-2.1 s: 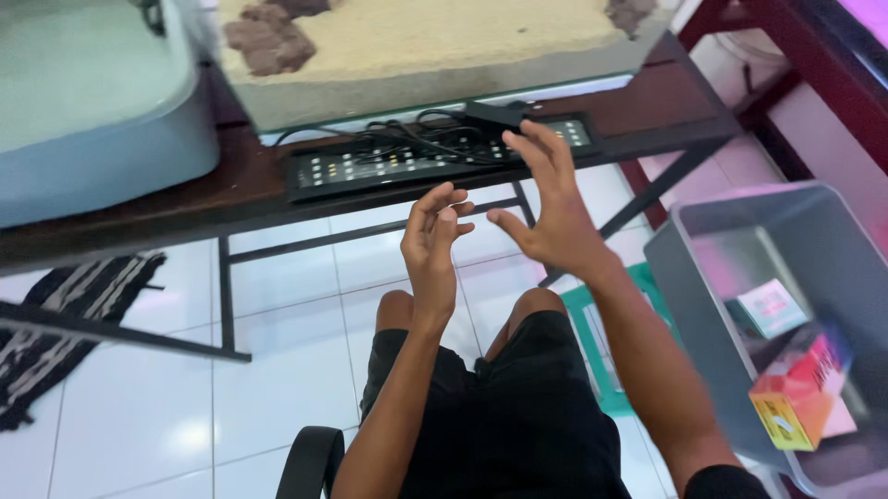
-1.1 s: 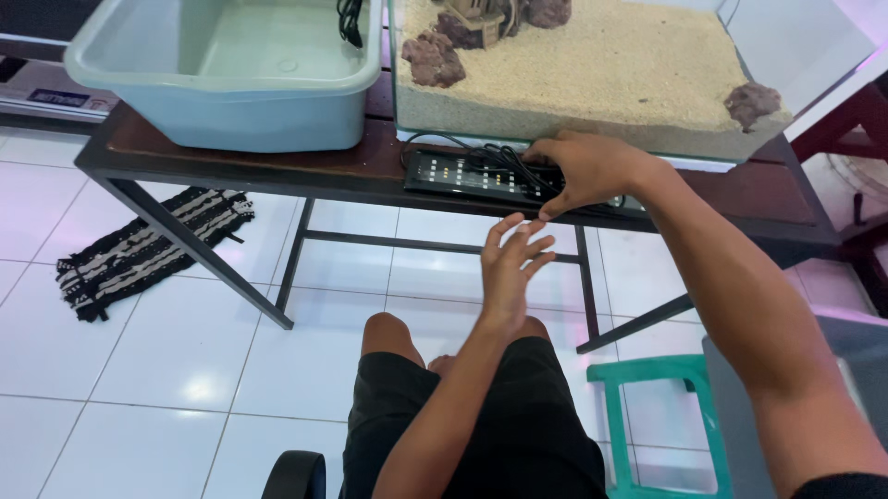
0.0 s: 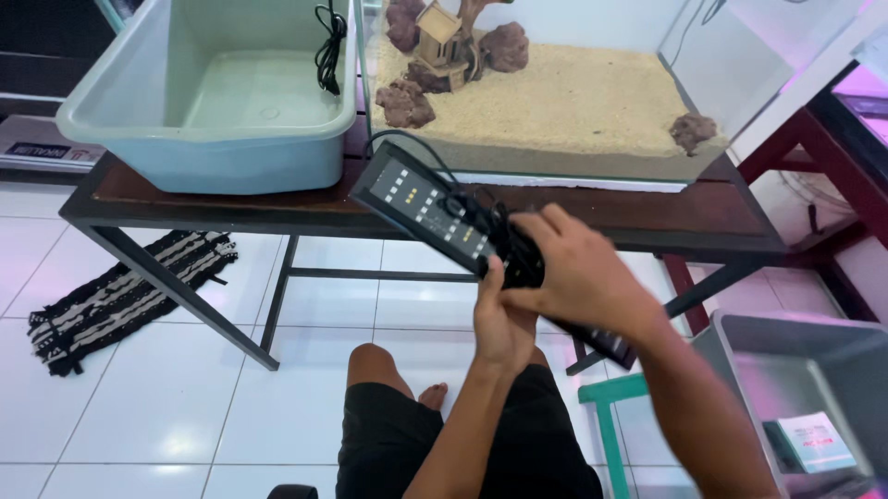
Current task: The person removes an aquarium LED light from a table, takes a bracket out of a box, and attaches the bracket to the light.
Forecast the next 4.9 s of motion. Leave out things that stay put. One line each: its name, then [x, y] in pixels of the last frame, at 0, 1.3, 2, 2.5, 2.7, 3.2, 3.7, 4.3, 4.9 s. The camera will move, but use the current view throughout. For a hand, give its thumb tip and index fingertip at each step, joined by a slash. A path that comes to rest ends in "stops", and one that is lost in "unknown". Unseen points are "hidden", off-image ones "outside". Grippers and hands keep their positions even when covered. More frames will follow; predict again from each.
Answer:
black LED light bar with cord: [488, 252] [467, 340] [457, 335] [440, 337] [440, 338] [440, 343] [442, 339] [444, 324] [433, 342]
left hand: [495, 265]/[509, 244] [475, 343]/[506, 319] [475, 356]/[495, 313] [445, 346]/[468, 306] [446, 348]/[468, 308] [448, 352]/[472, 312] [452, 350]/[474, 309] [467, 336]/[472, 294] [431, 365]/[482, 349]
right hand: [510, 308]/[513, 229] [567, 344]/[541, 311] [518, 377]/[512, 303] [517, 354]/[502, 330] [517, 351]/[502, 337] [519, 349]/[498, 339] [521, 348]/[500, 339] [508, 355]/[503, 319] [515, 400]/[511, 376]

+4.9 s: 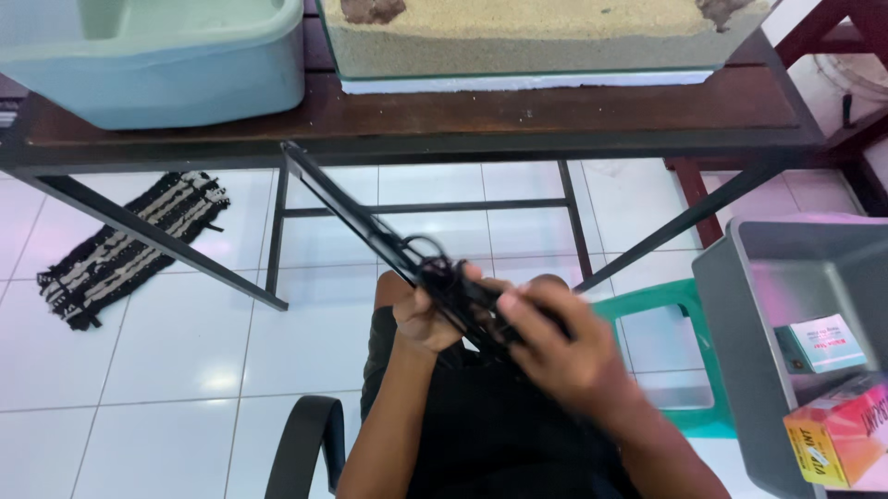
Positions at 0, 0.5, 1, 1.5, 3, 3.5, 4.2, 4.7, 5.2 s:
black LED light bar with cord: [423, 277] [426, 294] [457, 300] [444, 280] [457, 108] [470, 95] [488, 131] [496, 134] [500, 127]
left hand: [425, 301]/[479, 279] [410, 313]/[444, 291] [383, 239]/[420, 233] [392, 237]/[420, 236] [475, 97]/[454, 81] [468, 113]/[457, 122] [429, 107]/[438, 122] [418, 165]/[406, 155] [415, 169]/[413, 209]
right hand: [516, 330]/[510, 306] [497, 362]/[492, 313] [594, 425]/[503, 295] [484, 394]/[486, 243] [571, 150]/[547, 74] [584, 138]/[554, 75] [588, 165]/[561, 110] [563, 171]/[546, 116] [564, 152]/[549, 105]

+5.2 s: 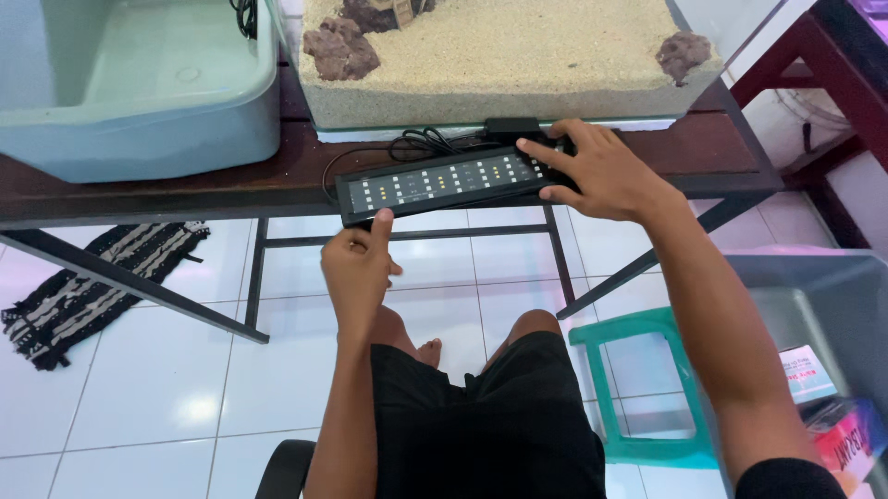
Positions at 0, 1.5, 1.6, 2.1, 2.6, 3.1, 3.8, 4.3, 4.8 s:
black LED light bar with cord: [475, 175] [486, 179] [486, 181] [482, 168] [484, 173] [505, 172] stops
left hand: [391, 220]/[389, 259] [432, 221]/[405, 172] [433, 225]/[408, 176] [423, 206]/[403, 165] [422, 225]/[402, 164] [453, 216]/[445, 173] [539, 230]/[544, 197] [674, 292]/[695, 264] [805, 430]/[829, 408]
right hand: [537, 199]/[522, 153] [568, 210]/[574, 152] [571, 212]/[573, 158] [559, 194]/[565, 147] [550, 201]/[568, 138] [527, 214]/[546, 156] [558, 227]/[577, 183] [676, 296]/[704, 266] [818, 430]/[864, 405]

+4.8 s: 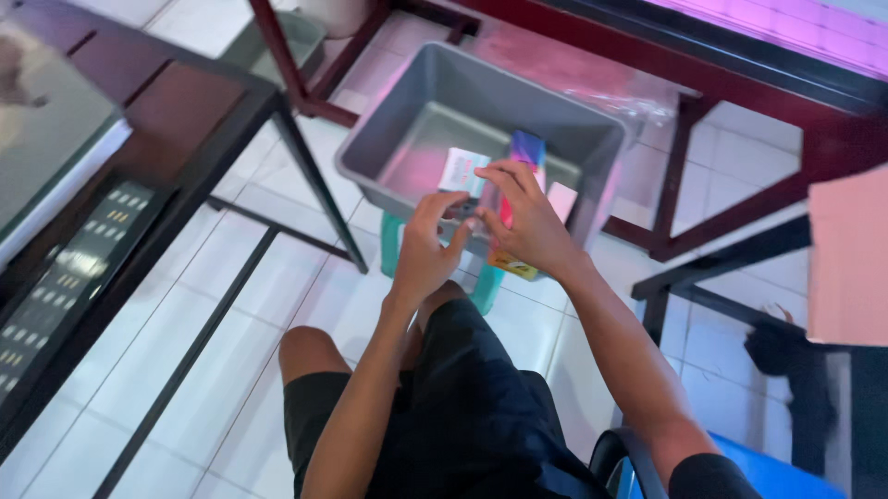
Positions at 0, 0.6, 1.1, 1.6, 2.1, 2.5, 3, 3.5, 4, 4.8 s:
plain white cardboard box: [561, 202] [561, 202] [558, 208] [578, 221] [448, 237] [249, 346] [154, 470] outside outside outside
colorful VIBRANT box: [523, 187] [523, 187] [524, 185] [524, 187] [505, 180] stops
left hand: [475, 230]/[470, 201] [552, 275]/[555, 244] [553, 271]/[555, 242] [545, 258]/[554, 216] [481, 282]/[419, 209] [322, 351]/[218, 302] [222, 457]/[107, 431] outside outside outside
right hand: [482, 220]/[478, 179] [550, 252]/[536, 228] [536, 236]/[533, 211] [584, 241]/[584, 195] [456, 293]/[450, 204] [272, 355]/[224, 307] [189, 440]/[139, 406] outside/[139, 467] outside outside

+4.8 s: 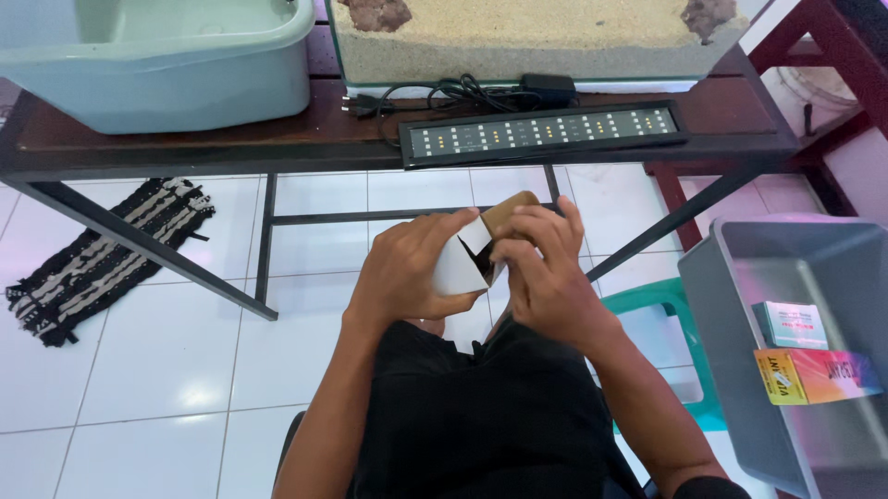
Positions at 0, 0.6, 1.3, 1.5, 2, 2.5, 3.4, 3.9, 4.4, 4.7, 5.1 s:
plain white cardboard box: [461, 266] [464, 254] [481, 254] [493, 255] [573, 233] [660, 220] [662, 228] [588, 258] [468, 309] [438, 327] [427, 302]
metal wire bracket with black clip: hidden hidden hidden hidden [658, 213] [780, 210] [722, 117] stops
left hand: [484, 300]/[478, 218] [494, 286]/[476, 193] [500, 289]/[510, 222] [511, 288]/[520, 218] [591, 271]/[591, 189] [680, 258]/[673, 168] [669, 264]/[675, 182] [602, 299]/[634, 232] [528, 324]/[528, 271] [502, 337]/[488, 287] [480, 301]/[471, 249]
right hand: [507, 259]/[496, 264] [509, 282]/[491, 290] [492, 253]/[494, 218] [521, 237]/[513, 210] [672, 191]/[657, 189] [792, 201]/[796, 172] [714, 167]/[724, 148] [600, 287]/[603, 278] [518, 337]/[526, 334] [495, 342]/[474, 339] [545, 241]/[540, 245]

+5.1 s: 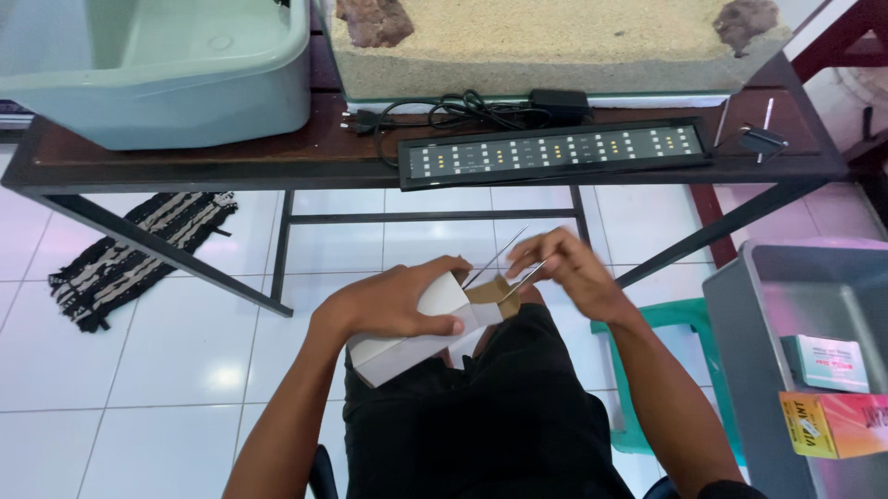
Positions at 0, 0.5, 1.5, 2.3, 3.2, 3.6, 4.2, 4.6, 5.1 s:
plain white cardboard box: [420, 328] [482, 303] [706, 256] [703, 255] [545, 273] [495, 291] [495, 286] [520, 281] [600, 273]
metal wire bracket with black clip: [502, 272] [581, 261] [818, 129] [781, 140] stops
left hand: [472, 334]/[472, 271] [519, 331]/[528, 257] [749, 269]/[738, 191] [733, 275]/[719, 180] [560, 282]/[571, 244] [495, 279]/[505, 264] [467, 271]/[495, 241] [491, 262]/[512, 215] [540, 278]/[554, 229]
right hand: [551, 265]/[547, 268] [639, 243]/[631, 242] outside/[885, 137] [784, 168]/[833, 144] [595, 283]/[592, 223] [516, 328]/[503, 264] [495, 314]/[478, 270] [487, 332]/[492, 254] [647, 295]/[668, 231]

